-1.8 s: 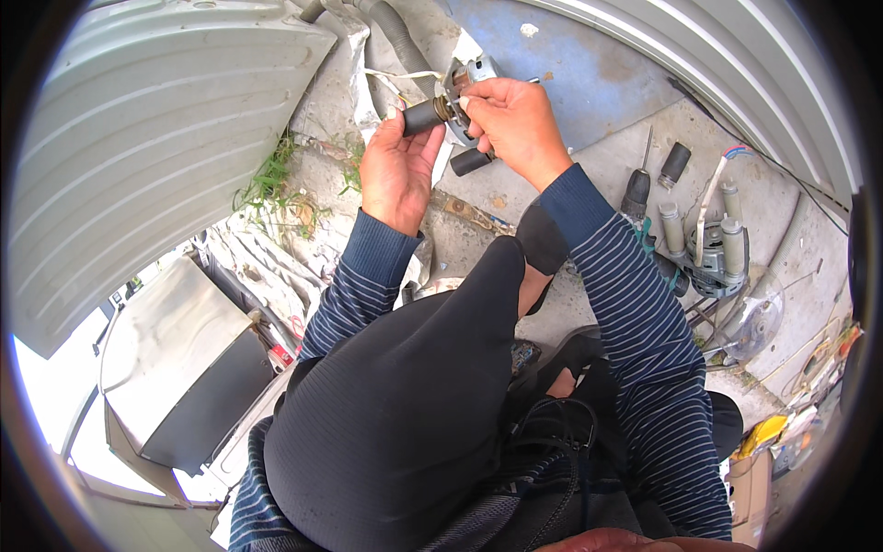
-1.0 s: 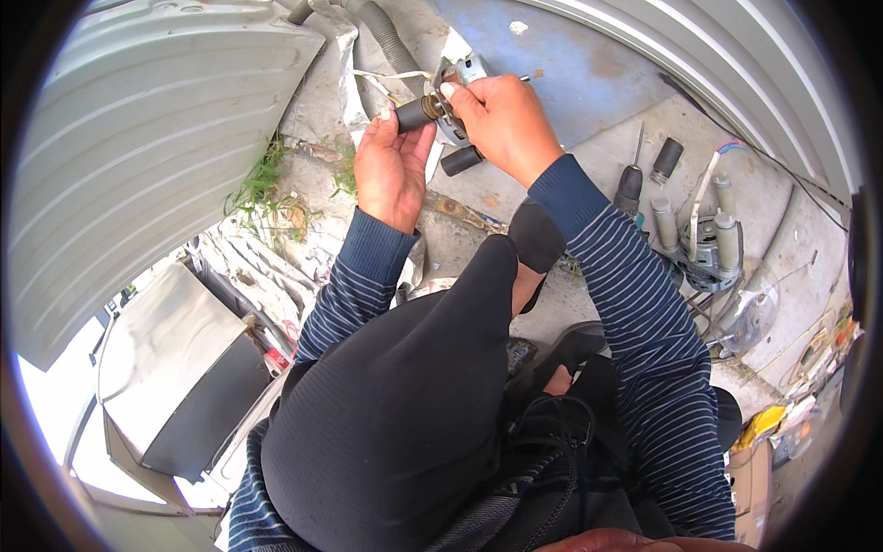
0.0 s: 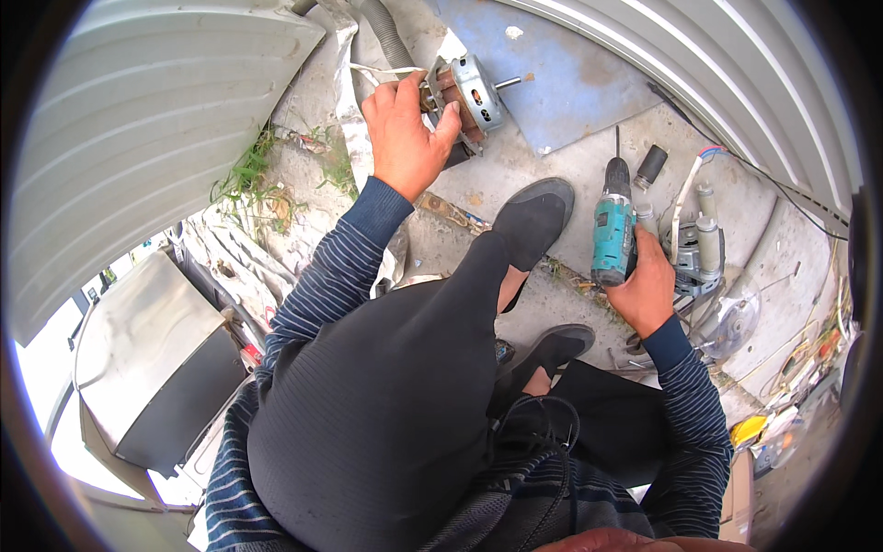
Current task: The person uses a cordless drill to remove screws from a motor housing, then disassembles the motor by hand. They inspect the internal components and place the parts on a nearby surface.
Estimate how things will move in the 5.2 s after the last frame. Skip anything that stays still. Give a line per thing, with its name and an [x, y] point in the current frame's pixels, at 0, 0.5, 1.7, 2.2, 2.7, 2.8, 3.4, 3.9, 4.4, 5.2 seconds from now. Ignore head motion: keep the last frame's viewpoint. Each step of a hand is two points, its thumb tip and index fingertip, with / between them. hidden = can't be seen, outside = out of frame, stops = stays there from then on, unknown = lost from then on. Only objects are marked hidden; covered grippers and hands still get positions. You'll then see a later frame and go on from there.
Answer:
silver motor with black mounts: [465, 97] [472, 99] [479, 98] [478, 98] [478, 97] [479, 97] [479, 98] [481, 96] [482, 107] [483, 99]
teal cordless drill: [614, 235] [678, 218] [620, 168] [622, 161] [625, 147] [631, 145] [631, 141] [633, 134] [628, 151] [626, 137]
left hand: [452, 111]/[421, 76] [450, 108]/[437, 74] [452, 105]/[438, 77] [446, 104]/[437, 73] [453, 104]/[441, 76] [453, 104]/[442, 76] [450, 107]/[440, 79] [452, 100]/[444, 73] [452, 110]/[445, 84] [452, 102]/[446, 76]
right hand: [613, 269]/[639, 220] [658, 253]/[642, 221] [597, 203]/[574, 194] [598, 196]/[572, 190] [610, 181]/[582, 179] [614, 180]/[586, 178] [611, 179]/[597, 184] [612, 171]/[599, 178] [605, 181]/[593, 188] [600, 166]/[585, 170]

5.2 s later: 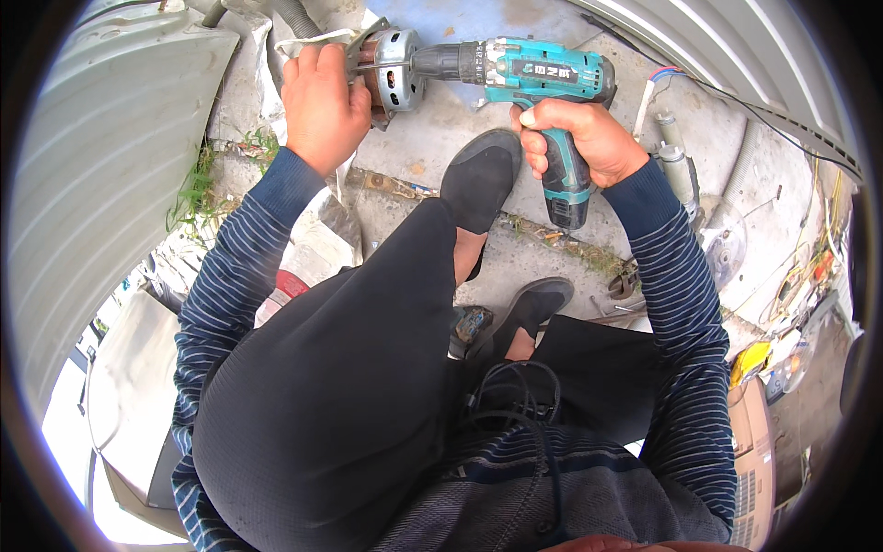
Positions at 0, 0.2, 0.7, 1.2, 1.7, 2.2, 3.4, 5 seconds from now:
silver motor with black mounts: [390, 72] [394, 69] [390, 75] [369, 32] [414, 129] [422, 116] [407, 129] [409, 126]
teal cordless drill: [545, 75] [569, 99] [644, 246] [579, 215] stops
black cylindrical motor mount: [608, 99] [608, 99] [608, 99] [608, 99] [608, 89] [463, 134] [335, 140] [358, 157]
left hand: [357, 82]/[345, 57] [369, 83]/[346, 47] [410, 54]/[379, 53] [365, 56]/[300, 41] [415, 185]/[374, 164] [450, 173]/[415, 112] [355, 145]/[347, 138] [343, 142]/[350, 151]
right hand: [528, 116]/[514, 125] [546, 149]/[523, 144] [614, 274]/[600, 261] [596, 258]/[603, 211] [601, 105]/[631, 78] [469, 130]/[484, 111] [442, 67]/[438, 63] [439, 156]/[437, 149]

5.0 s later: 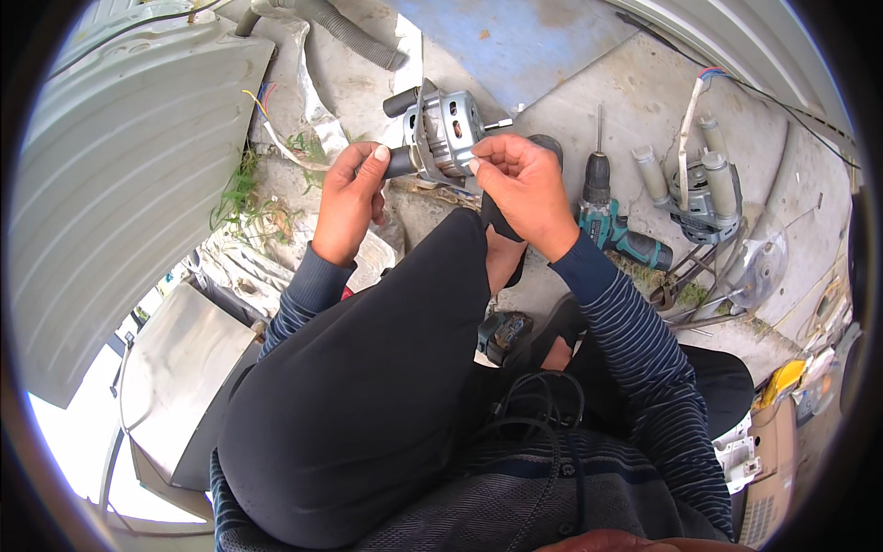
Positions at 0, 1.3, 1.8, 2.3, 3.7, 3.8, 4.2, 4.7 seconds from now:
silver motor with black mounts: [447, 134] [457, 113] [454, 117] [440, 144] [425, 142] stops
teal cordless drill: [602, 221] [602, 221] [602, 221] [588, 234] [562, 247] [560, 246] [554, 256] [562, 240]
black cylindrical motor mount: [397, 163] [410, 152] [410, 158] [386, 157] [373, 152] stops
left hand: [382, 149]/[389, 158] [439, 172]/[412, 135] [433, 181]/[417, 138] [404, 177]/[393, 139] [391, 175]/[383, 135] [393, 178]/[385, 135] [395, 182]/[387, 142] [393, 175]/[383, 141]
right hand: [476, 164]/[474, 157] [453, 150]/[451, 145] [442, 152]/[452, 158] [574, 221]/[577, 185] [540, 288]/[530, 262] [540, 290]/[529, 265] [534, 295]/[524, 271] [537, 277]/[525, 265]

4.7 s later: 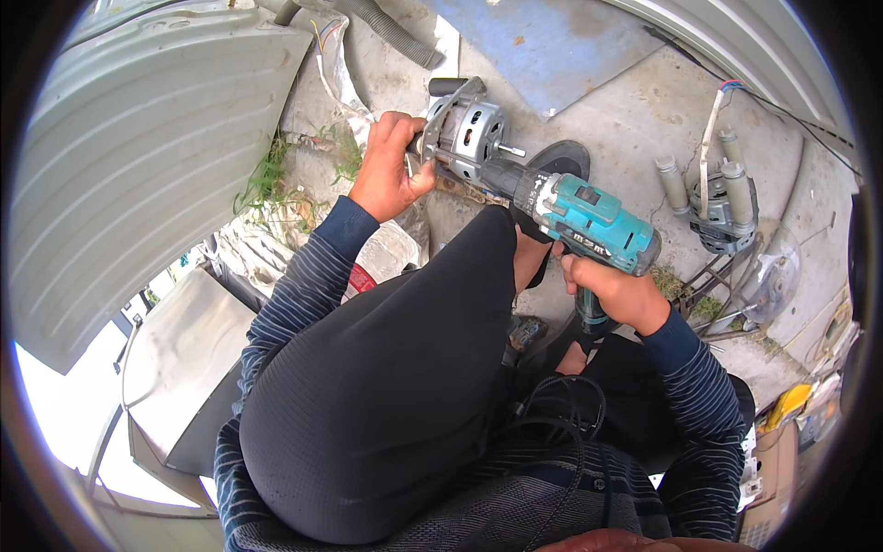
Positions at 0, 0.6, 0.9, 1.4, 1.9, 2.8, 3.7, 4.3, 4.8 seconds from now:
silver motor with black mounts: [466, 134] [476, 139] [474, 137] [475, 142] [477, 141] [549, 121] [604, 216] [604, 216] hidden
teal cordless drill: [593, 224] [596, 228] [593, 225] [584, 223] [586, 220] [724, 334] [817, 391] [811, 359] [753, 373]
black cylindrical motor mount: [415, 144] [421, 142] [419, 144] [418, 147] [417, 143] [479, 109] hidden hidden hidden
left hand: [429, 163]/[422, 129] [435, 164]/[428, 133] [435, 163]/[427, 134] [435, 163]/[428, 134] [433, 164]/[427, 136] [507, 117]/[497, 99] [439, 155]/[384, 123] [778, 321]/[793, 287] [759, 256]/[773, 197]
right hand: [566, 263]/[555, 251] [570, 266]/[560, 254] [567, 261]/[558, 254] [559, 261]/[549, 252] [562, 260]/[556, 252] [706, 329]/[715, 318] [823, 365]/[817, 355] [834, 345]/[829, 337] [739, 367]/[740, 373]

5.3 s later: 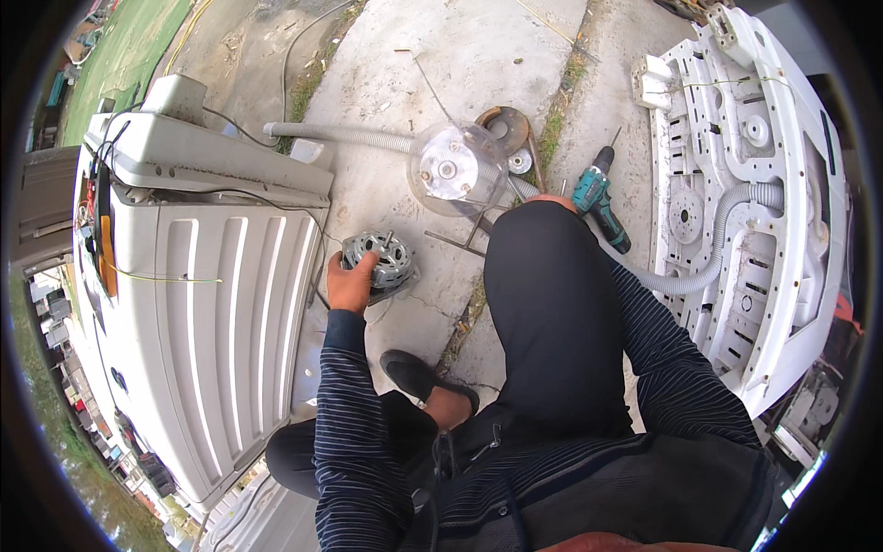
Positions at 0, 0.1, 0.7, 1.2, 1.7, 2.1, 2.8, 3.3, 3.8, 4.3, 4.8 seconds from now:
silver motor with beige mounts: [378, 262] [361, 259] [370, 233] [346, 247] [374, 263] [374, 263] [374, 263] [343, 265] [310, 383] [79, 452] [36, 300]
clear round plastic cover: [455, 168] [455, 168] [431, 171] [366, 133] [344, 286] [370, 272] [370, 267] [339, 273] [270, 394] hidden [29, 305]
left hand: [372, 258]/[341, 253] [352, 254]/[330, 254] [344, 231]/[335, 236] [331, 277]/[319, 254] [278, 317]/[309, 299] [305, 290]/[322, 286] [320, 291]/[318, 295] [313, 297]/[321, 283] [236, 430]/[266, 390] unknown
right hand: [526, 213]/[523, 206] [496, 208]/[493, 211] [479, 168]/[482, 179] [402, 92]/[391, 101] [365, 257]/[363, 247] [410, 236]/[405, 231] [417, 231]/[427, 228] [337, 264]/[372, 225] [267, 405]/[297, 348] unknown

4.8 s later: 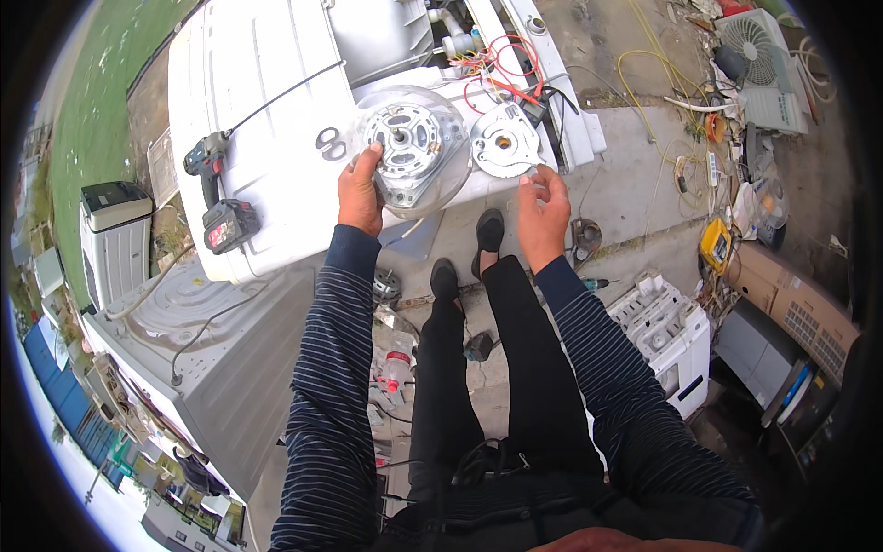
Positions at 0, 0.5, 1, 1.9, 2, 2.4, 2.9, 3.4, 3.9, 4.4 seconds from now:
silver motor with beige mounts: [404, 142] [371, 223] [371, 230] [371, 223] [371, 222] [358, 211] [354, 220] [366, 236] stops
clear round plastic cover: [408, 149] [369, 229] [371, 238] [370, 228] [369, 227] [352, 217] [347, 226] [356, 242] stops
left hand: [376, 148]/[385, 145] [335, 226]/[339, 214] [329, 246]/[339, 229] [352, 251]/[347, 243] [352, 252]/[348, 245] [328, 244]/[326, 235] [326, 244]/[326, 231] [337, 265]/[328, 258] [337, 264]/[330, 261] [332, 247]/[311, 233]
right hand: [522, 184]/[536, 171] [454, 252]/[463, 250] [441, 291]/[428, 272] [400, 221]/[410, 220] [400, 223]/[412, 223] [388, 218]/[395, 220] [381, 229]/[386, 232] [394, 244]/[396, 236] [397, 252]/[399, 248] [381, 285]/[396, 308]

